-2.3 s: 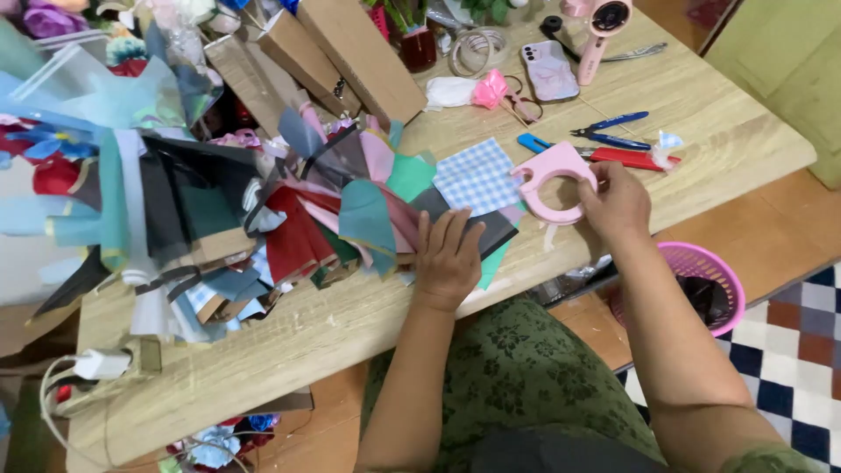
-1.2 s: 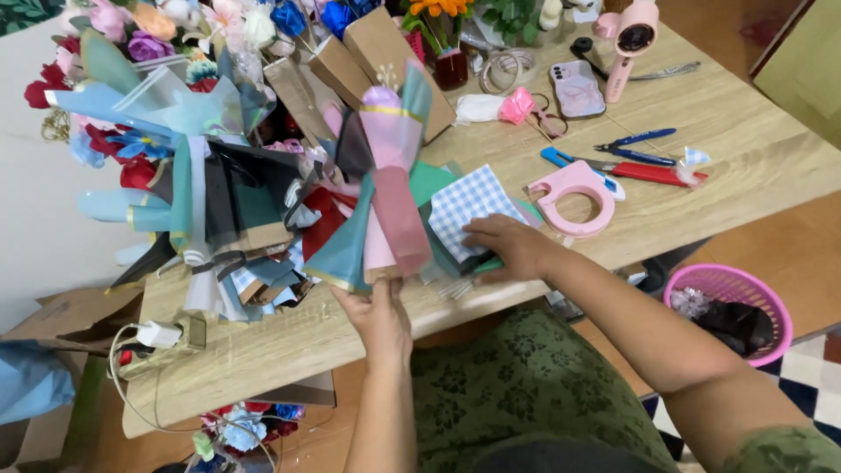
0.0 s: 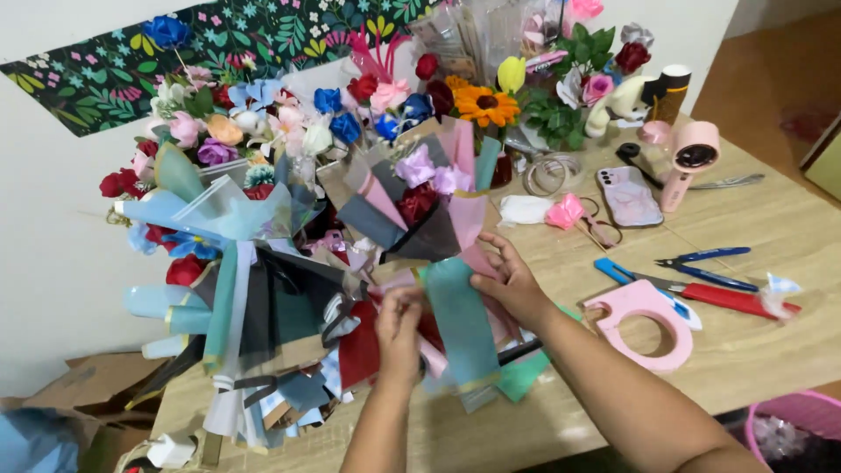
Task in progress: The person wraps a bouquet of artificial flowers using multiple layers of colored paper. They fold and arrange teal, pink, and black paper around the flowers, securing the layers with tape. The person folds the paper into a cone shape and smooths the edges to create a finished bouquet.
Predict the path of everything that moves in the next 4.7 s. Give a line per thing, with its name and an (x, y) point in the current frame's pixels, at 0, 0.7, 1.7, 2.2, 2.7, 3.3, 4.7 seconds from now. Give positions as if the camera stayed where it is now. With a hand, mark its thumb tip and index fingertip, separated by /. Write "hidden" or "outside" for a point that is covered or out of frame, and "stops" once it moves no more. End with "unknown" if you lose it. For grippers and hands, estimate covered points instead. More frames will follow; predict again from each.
wrapped bouquet of purple and red roses: (431, 236) (441, 259) (476, 263) (479, 264) (470, 259) (478, 261) (464, 259)
teal paper sheet with gold edge: (461, 322) (474, 348) (484, 355) (486, 356) (484, 351) (489, 351) (472, 358)
left hand: (417, 304)/(420, 288) (479, 309)/(449, 287) (492, 336)/(459, 287) (494, 336)/(466, 292) (487, 324)/(458, 290) (495, 333)/(464, 296) (467, 338)/(447, 305)
right hand: (472, 281)/(479, 234) (477, 294)/(483, 270) (492, 286)/(490, 283) (495, 282)/(497, 286) (492, 286)/(489, 289) (484, 287)/(485, 288) (530, 259)/(528, 263)

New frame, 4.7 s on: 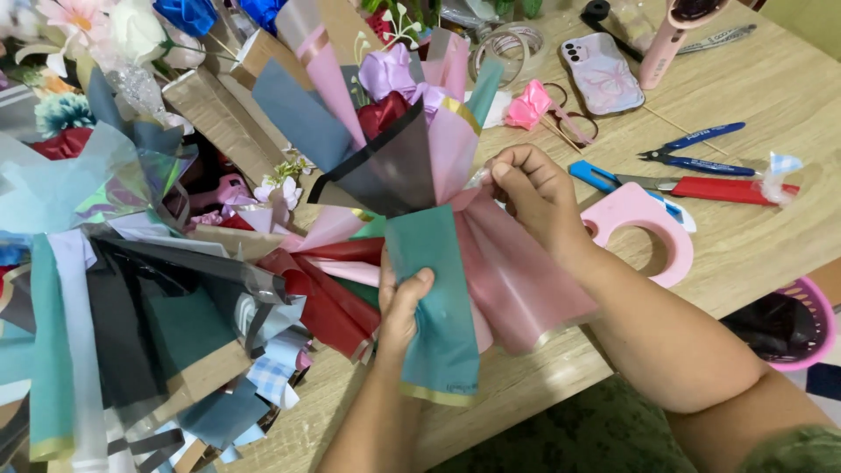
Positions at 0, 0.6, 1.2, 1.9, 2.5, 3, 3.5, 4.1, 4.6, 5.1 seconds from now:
wrapped bouquet of purple and red roses: (407, 177) (402, 175) (403, 176) (395, 165) (439, 217) (429, 229) (439, 233) (439, 228) stops
teal paper sheet with gold edge: (436, 302) (428, 310) (433, 310) (425, 292) (388, 369) stops
left hand: (426, 278)/(396, 239) (418, 280)/(391, 233) (424, 278)/(383, 229) (412, 261)/(382, 224) (422, 245)/(424, 247) (387, 247)/(390, 249) (385, 254)/(386, 254) (394, 248)/(398, 247) (399, 246)/(402, 249) (405, 246)/(407, 247)
right hand: (497, 165)/(495, 170) (507, 159)/(507, 161) (534, 143)/(529, 150) (536, 136)/(531, 140) (445, 237)/(441, 236) (478, 176)/(471, 185) (590, 170)/(602, 142) (792, 158)/(799, 154) (775, 167)/(797, 173) (743, 173)/(768, 175)

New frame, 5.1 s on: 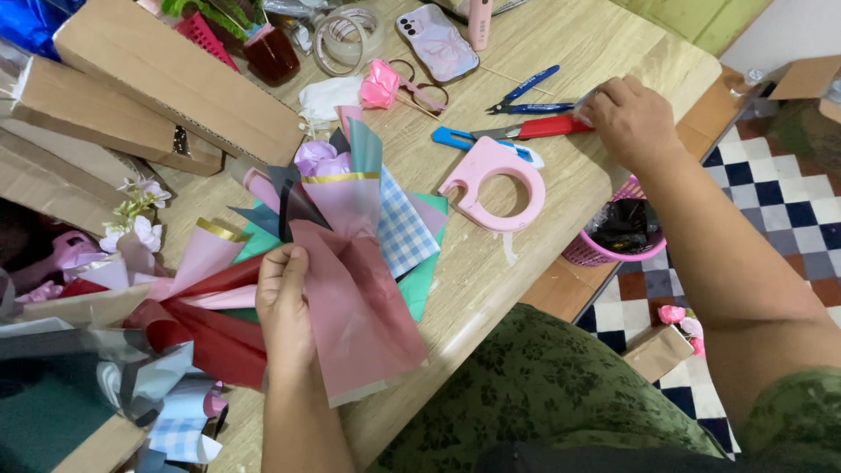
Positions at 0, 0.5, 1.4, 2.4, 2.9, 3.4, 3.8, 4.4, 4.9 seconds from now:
wrapped bouquet of purple and red roses: (334, 221) (335, 222) (338, 221) (320, 225) (309, 231) (319, 209) (328, 220) (326, 224) (322, 224)
red-handled scissors: (547, 126) (536, 135) (513, 122) (492, 114) stops
left hand: (297, 252)/(300, 253) (296, 253)/(299, 251) (303, 247)/(303, 247) (270, 254)/(275, 252) (287, 250)/(292, 247) (252, 276)/(274, 227) (328, 263)/(296, 231) (332, 267)/(301, 229) (336, 266)/(303, 225)
right hand: (577, 105)/(595, 102) (563, 130)/(571, 127) (544, 136)/(546, 118) (330, 223)/(314, 197) (304, 261)/(277, 220) (326, 172)/(323, 136) (317, 229)/(298, 185) (337, 301)/(337, 279) (337, 296)/(347, 284)

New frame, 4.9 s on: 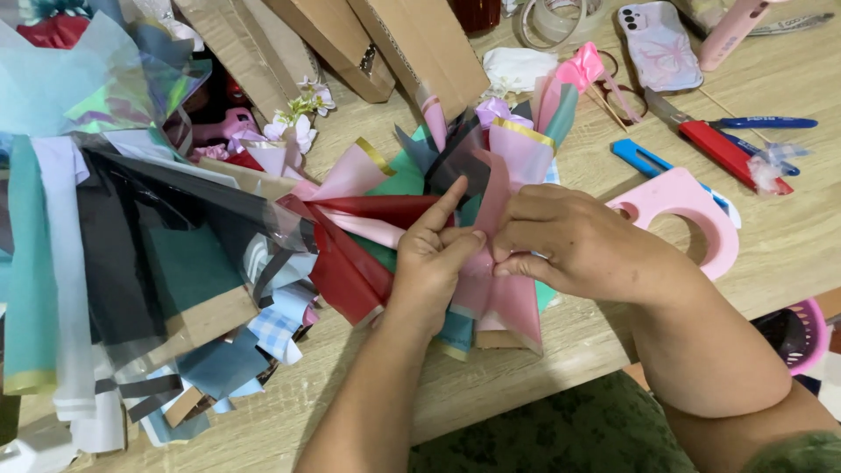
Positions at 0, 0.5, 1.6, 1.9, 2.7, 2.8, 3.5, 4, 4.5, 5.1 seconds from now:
wrapped bouquet of purple and red roses: (491, 191) (491, 192) (488, 187) (493, 188) (501, 187) (499, 178) (622, 255) (611, 462) outside outside
teal paper sheet with gold edge: (457, 331) (457, 331) (457, 331) (457, 331) (478, 324) (490, 322) (601, 465) outside outside outside
left hand: (475, 237)/(457, 184) (484, 234)/(466, 182) (475, 232)/(481, 205) (481, 234)/(488, 209) (510, 244)/(488, 194) (519, 256)/(496, 188) (634, 351)/(563, 279) outside/(585, 442) outside outside
right hand: (489, 269)/(504, 261) (497, 273)/(521, 260) (788, 173)/(789, 170) (759, 185)/(789, 181) (519, 200)/(527, 174) (539, 202)/(529, 174) (685, 425)/(716, 341) outside outside outside

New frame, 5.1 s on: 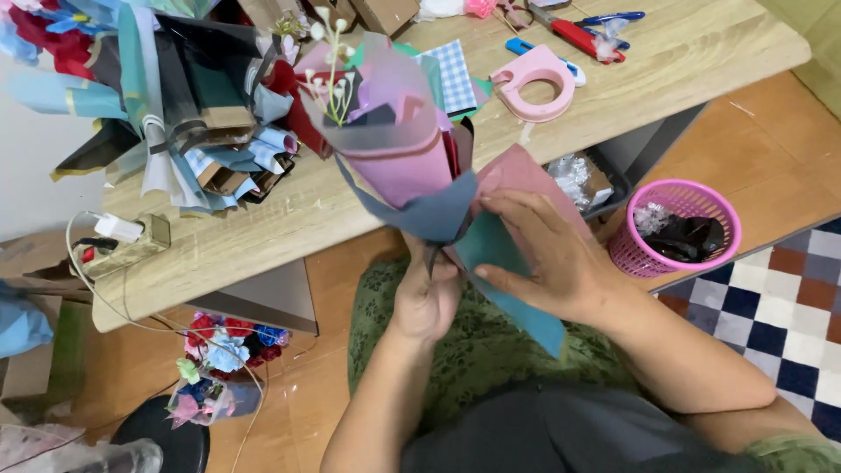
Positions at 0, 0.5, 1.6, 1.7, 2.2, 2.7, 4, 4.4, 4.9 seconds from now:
wrapped bouquet of purple and red roses: (414, 177) (478, 155) (452, 147) (454, 148) (425, 159) (337, 158) (121, 188) (329, 155) (339, 190)
teal paper sheet with gold edge: (510, 282) (498, 298) (492, 275) (499, 275) (502, 266) (496, 270) (570, 198) (583, 196) (543, 194)
left hand: (461, 265)/(426, 198) (488, 255)/(387, 191) (477, 246)/(371, 192) (484, 254)/(385, 195) (461, 238)/(410, 198) (393, 215)/(363, 206) (266, 224)/(267, 219) (313, 183)/(318, 160) (326, 245)/(326, 199)
right hand: (479, 266)/(488, 204) (505, 249)/(517, 216) (506, 236)/(516, 233) (512, 235)/(521, 222) (518, 242)/(525, 217) (522, 248)/(535, 223) (640, 182)/(668, 169) (650, 183)/(680, 169) (609, 184)/(631, 172)

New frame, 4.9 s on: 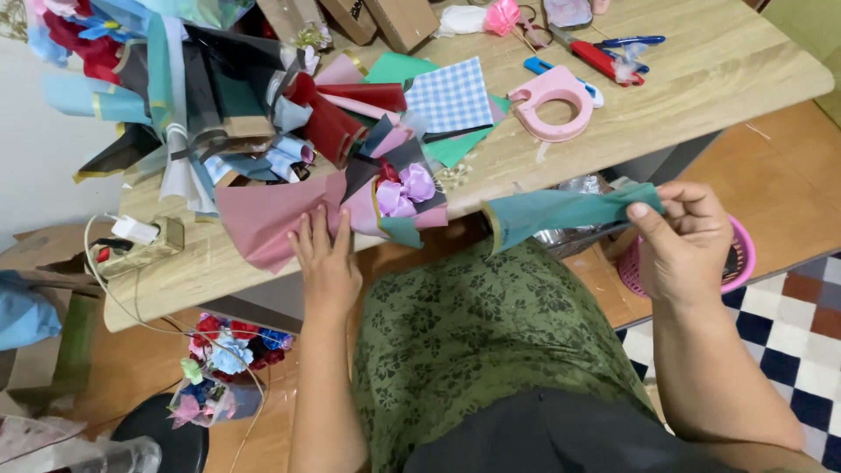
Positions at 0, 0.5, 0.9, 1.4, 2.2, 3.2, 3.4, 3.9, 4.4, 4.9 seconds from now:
teal paper sheet with gold edge: (568, 214) (539, 248) (520, 249) (539, 198) (512, 193) (578, 232) (583, 216) (600, 238) (536, 212) (521, 274)
left hand: (341, 254)/(344, 208) (467, 278)/(460, 246) (535, 275)/(532, 251) (575, 310)/(553, 277) (519, 269)/(522, 267) (523, 278)/(517, 285) (523, 269)/(518, 283) (513, 275)/(522, 291) (481, 272)/(488, 282) (447, 265)/(446, 267)
right hand: (636, 207)/(660, 196) (606, 234)/(625, 218) (559, 262)/(570, 256) (582, 266)/(588, 267) (542, 317)/(534, 280) (546, 285)/(550, 280) (547, 274)/(554, 270) (553, 248)/(554, 245) (606, 222)/(615, 222) (598, 219)/(601, 225)

